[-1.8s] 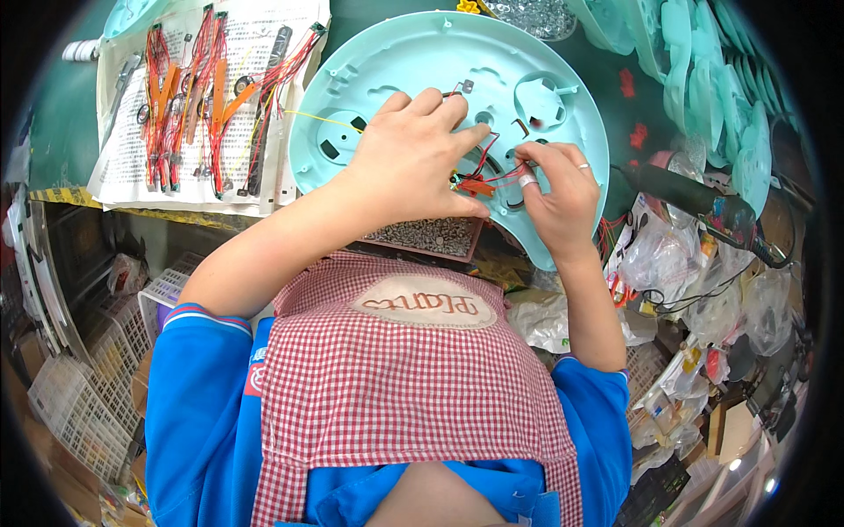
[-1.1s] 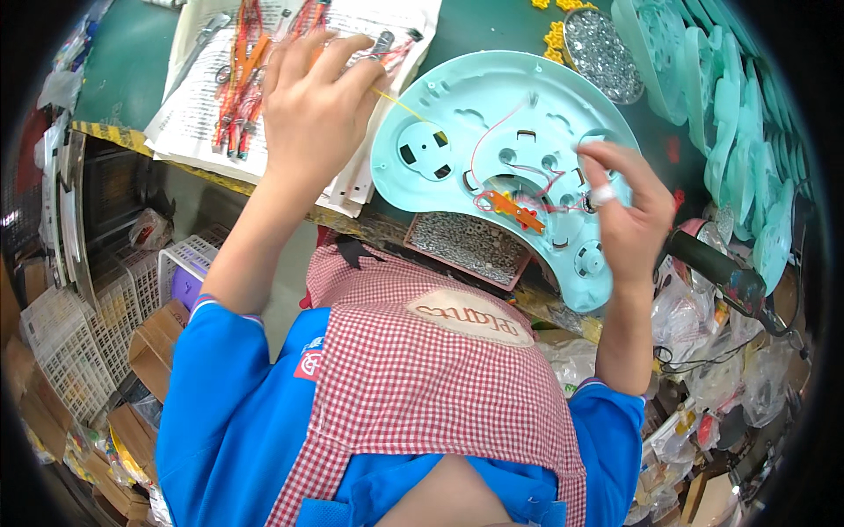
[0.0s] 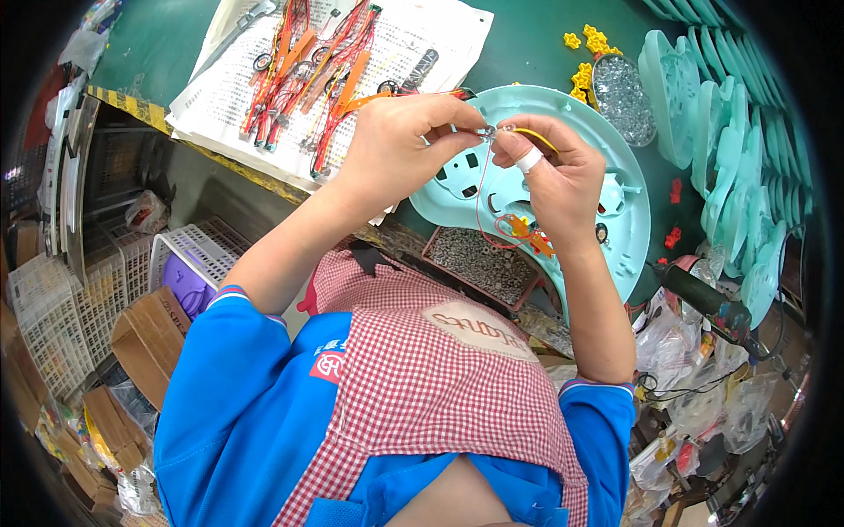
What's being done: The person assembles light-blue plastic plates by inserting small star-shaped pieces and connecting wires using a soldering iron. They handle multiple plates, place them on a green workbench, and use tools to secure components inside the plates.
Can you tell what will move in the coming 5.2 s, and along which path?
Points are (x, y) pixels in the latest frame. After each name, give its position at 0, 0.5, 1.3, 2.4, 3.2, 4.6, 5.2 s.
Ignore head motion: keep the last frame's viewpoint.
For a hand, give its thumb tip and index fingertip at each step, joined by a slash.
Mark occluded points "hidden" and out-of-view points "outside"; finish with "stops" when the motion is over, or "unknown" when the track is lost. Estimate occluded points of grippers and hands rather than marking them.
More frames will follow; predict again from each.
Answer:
light-blue plastic plate: hidden hidden hidden (685, 72) (545, 189) (550, 177) (550, 177)
orange circuit board with wires: (365, 100) (354, 107) (399, 104) stops
yellow star-shaped piece: hidden hidden hidden hidden (553, 46) (514, 226) (526, 230)
red star-shaped piece: hidden hidden hidden hidden hidden (649, 139) (539, 241)
left hand: (469, 139)/(480, 102) (484, 136)/(487, 98) (363, 80)/(368, 50) (506, 51)/(521, 47) (536, 63)/(557, 44) (509, 228)/(522, 228) (516, 219)/(533, 222)
right hand: (501, 138)/(494, 128) (507, 134)/(508, 129) (646, 203)/(654, 193) (668, 94)/(683, 88) (606, 297)/(605, 278) (649, 145)/(653, 131) (559, 255)/(545, 247)

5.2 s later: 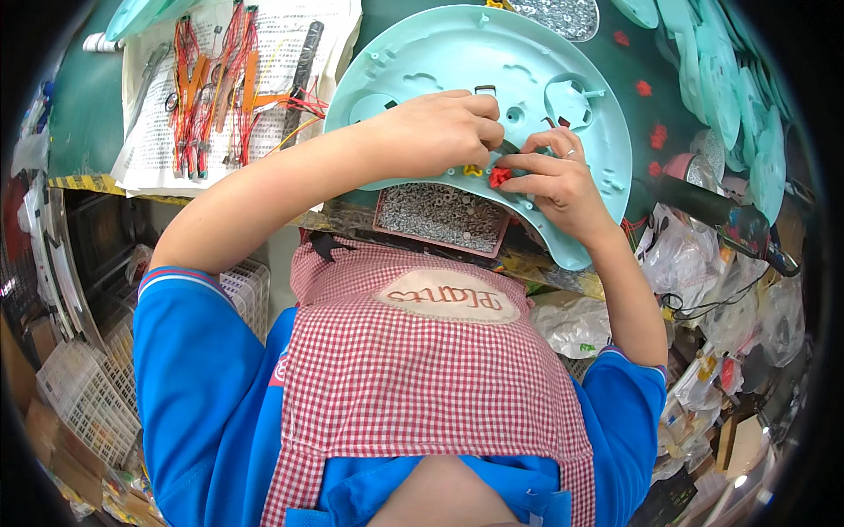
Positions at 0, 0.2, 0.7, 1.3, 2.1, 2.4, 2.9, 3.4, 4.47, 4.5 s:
orange circuit board with wires: (270, 100) (272, 95) (277, 86) (253, 73) (259, 71) stops
dark electric screwdriver: (712, 211) (712, 211) (712, 211) (712, 211) (712, 211) (712, 211) (712, 211) (712, 211) (710, 242) (713, 248)
left hand: (462, 160)/(483, 158) (361, 83)/(383, 64) (284, 82)/(295, 65) (227, 49)/(209, 36) (444, 224)/(442, 218) (458, 222)/(464, 216) (469, 148)/(473, 144) (472, 143)/(474, 139) (230, 120)/(224, 115) (223, 114)/(218, 108)
right hand: (528, 186)/(507, 181) (526, 187)/(507, 176) (502, 177)/(507, 162) (491, 189)/(485, 179) (518, 189)/(509, 173) (519, 172)/(515, 166) (514, 172)/(514, 165) (515, 173)/(513, 165) (704, 237)/(706, 195) (709, 251)/(711, 202)

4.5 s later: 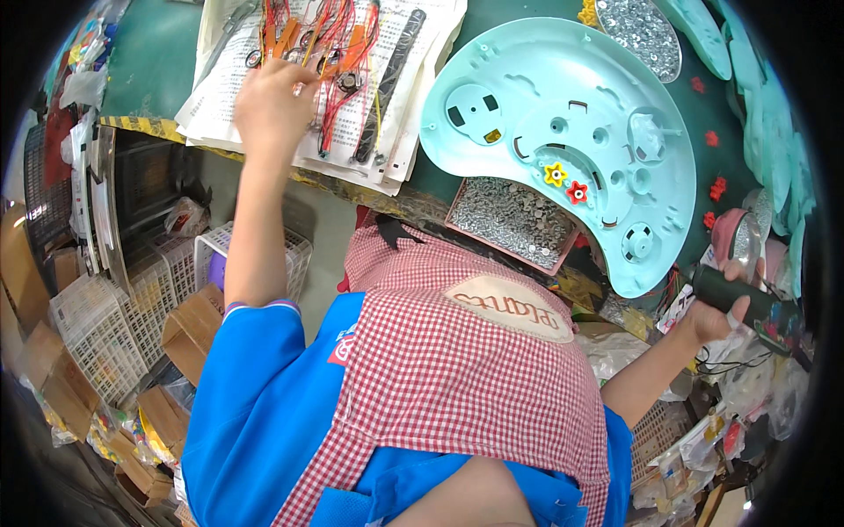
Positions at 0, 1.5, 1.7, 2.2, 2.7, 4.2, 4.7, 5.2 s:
orange circuit board with wires: (352, 50) (567, 220) (580, 212) (602, 183) (568, 188) stops
dark electric screwdriver: (749, 303) (693, 322) (691, 321) (700, 272) (717, 307) (683, 235) (693, 288) (713, 316)
left hand: (309, 79)/(304, 73) (535, 230)/(539, 221) (547, 231)/(550, 217) (596, 200)/(605, 189) (549, 172)/(543, 167) (503, 243)/(511, 238) (535, 206)/(533, 195) (559, 210)/(569, 200)
right hand: (746, 305)/(754, 258) (687, 407)/(738, 252) (680, 406)/(735, 244) (641, 272)/(654, 195) (721, 369)/(749, 214) (675, 317)/(699, 138) (697, 402)/(750, 216) (706, 414)/(765, 253)

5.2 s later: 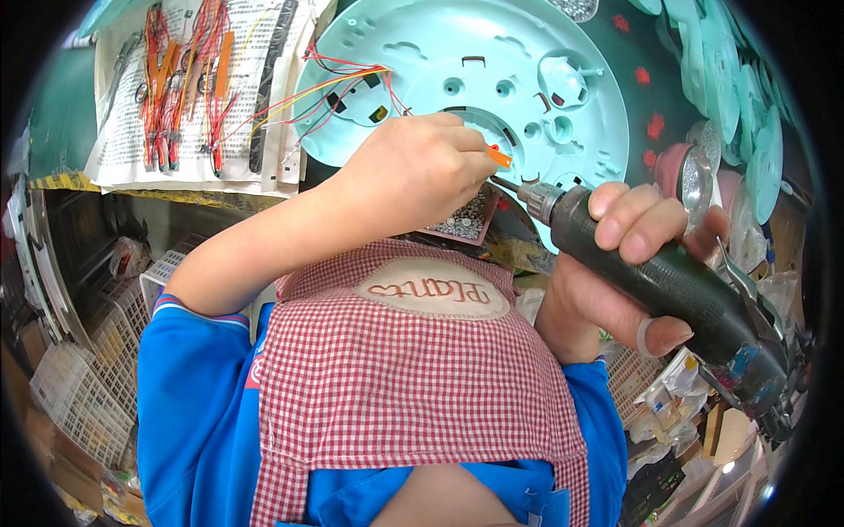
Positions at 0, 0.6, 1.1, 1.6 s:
dark electric screwdriver: (666, 279) (674, 268) (666, 242) (662, 222)
left hand: (469, 178)/(478, 166) (487, 175)/(494, 164) (499, 158)/(505, 150) (499, 159)/(503, 150)
right hand: (673, 387)/(727, 200) (678, 373)/(726, 197) (656, 265)/(661, 133) (631, 225)/(636, 111)

